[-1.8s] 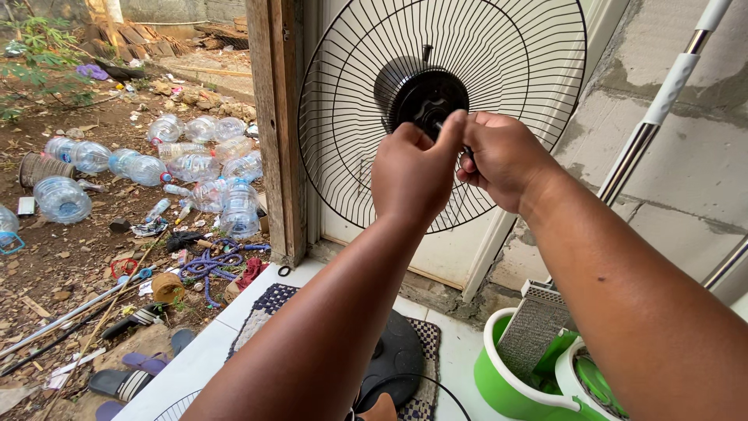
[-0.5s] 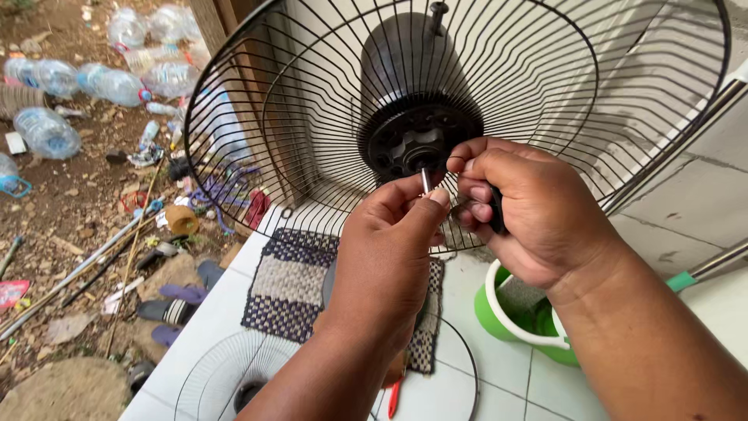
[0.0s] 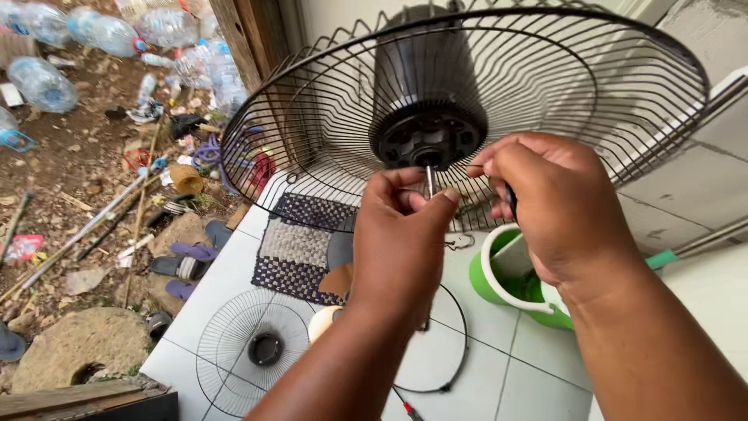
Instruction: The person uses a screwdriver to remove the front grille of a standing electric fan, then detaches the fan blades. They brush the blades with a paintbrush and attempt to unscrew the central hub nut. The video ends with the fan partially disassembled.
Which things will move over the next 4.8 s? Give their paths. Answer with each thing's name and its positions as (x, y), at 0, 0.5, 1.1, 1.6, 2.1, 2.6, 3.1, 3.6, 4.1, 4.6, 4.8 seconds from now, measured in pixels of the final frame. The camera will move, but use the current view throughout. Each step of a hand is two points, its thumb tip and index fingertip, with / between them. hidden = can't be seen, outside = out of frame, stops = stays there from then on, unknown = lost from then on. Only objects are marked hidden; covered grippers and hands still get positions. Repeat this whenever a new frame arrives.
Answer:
black standing fan with rear wire grille: (430, 126) (432, 114) (436, 109) (434, 112) (439, 116) (440, 109) (441, 110) (434, 102) (438, 97) (433, 109) (438, 104)
black plastic fan hub nut: (512, 201) hidden hidden hidden hidden (463, 199) (482, 200) (483, 177) (483, 151) (464, 166) (470, 159)
tangled strand of dark thread: (458, 241) (448, 230) (437, 218) (435, 219) (433, 220) (431, 222) (432, 223) hidden hidden hidden hidden
left hand: (453, 192)/(425, 181) (458, 187)/(427, 171) (427, 154)/(438, 164) (431, 157)/(440, 164) (439, 161)/(432, 160) (425, 154)/(437, 176) (434, 139)/(435, 163) (424, 146)/(417, 162) (428, 137)/(418, 149) (428, 139)/(436, 166) (434, 136)/(441, 163)
right hand: (491, 158)/(475, 172) (449, 155)/(450, 171) (453, 147)/(457, 162) (455, 155)/(450, 168) (456, 158)/(444, 167) (453, 148)/(441, 164) (460, 157)/(455, 165) (440, 148)/(444, 146) (446, 141)/(447, 148) (443, 153)/(454, 153) (446, 142)/(454, 145)

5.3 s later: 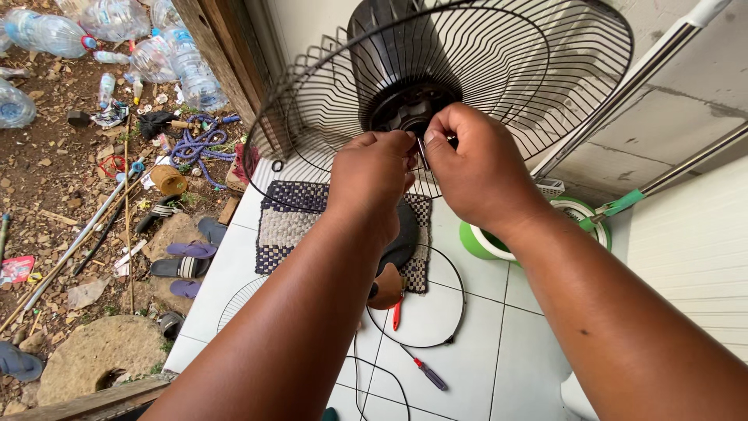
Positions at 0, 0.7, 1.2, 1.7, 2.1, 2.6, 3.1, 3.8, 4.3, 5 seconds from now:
black standing fan with rear wire grille: (414, 98) (410, 105) (420, 109) (420, 109) (412, 112) (418, 107) (422, 104) (418, 117) (408, 116) (420, 112)
left hand: (408, 134)/(410, 143) (404, 145)/(402, 156) (400, 148)/(395, 159) (415, 143)/(416, 164) (401, 147)/(416, 158) (418, 142)/(427, 159) (416, 153)/(422, 166) (392, 172)/(390, 190) (376, 174)/(381, 211) (246, 256)/(240, 251)
right hand: (428, 133)/(431, 144) (416, 155)/(423, 177) (422, 157)/(419, 177) (425, 167)/(426, 183) (430, 164)/(424, 183) (428, 159)/(424, 182) (437, 157)/(421, 185) (426, 165)/(443, 183) (419, 160)/(435, 183) (421, 160)/(437, 190)

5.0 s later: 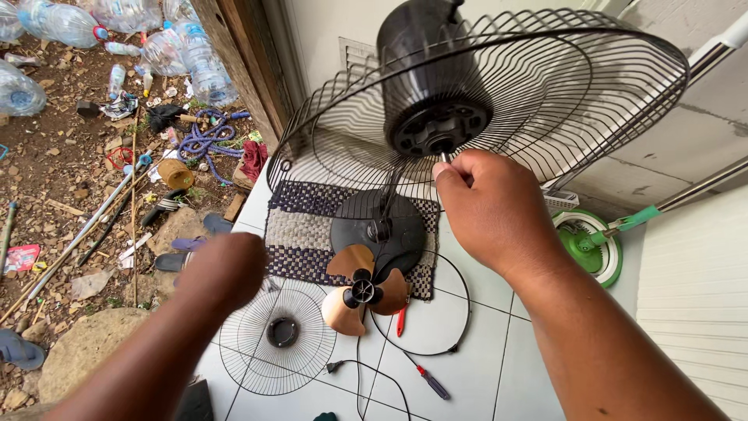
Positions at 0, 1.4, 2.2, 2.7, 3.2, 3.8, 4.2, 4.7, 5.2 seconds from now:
black standing fan with rear wire grille: (438, 117) (430, 134) (425, 134) (423, 138) (421, 135) (426, 132) (428, 129) (435, 117) (434, 133)
black plastic fan hub nut: hidden (465, 227) (457, 234) hidden hidden hidden hidden (470, 246) (436, 272)
tangled strand of dark thread: (270, 284) (242, 259) stops
left hand: (249, 257)/(243, 251) (429, 157)/(433, 176) (426, 161)/(429, 183) (413, 169)/(422, 176) (426, 171)/(434, 188) (422, 166)/(429, 189) (419, 162)/(415, 181) (393, 211)/(393, 217) (372, 275)/(368, 274)
right hand: (437, 168)/(452, 199) (457, 181)/(437, 198) (442, 188)/(431, 205) (441, 186)/(427, 213) (444, 186)/(436, 217) (442, 184)/(429, 211) (436, 195)/(438, 202) (445, 193)/(438, 201) (398, 267)/(395, 259)

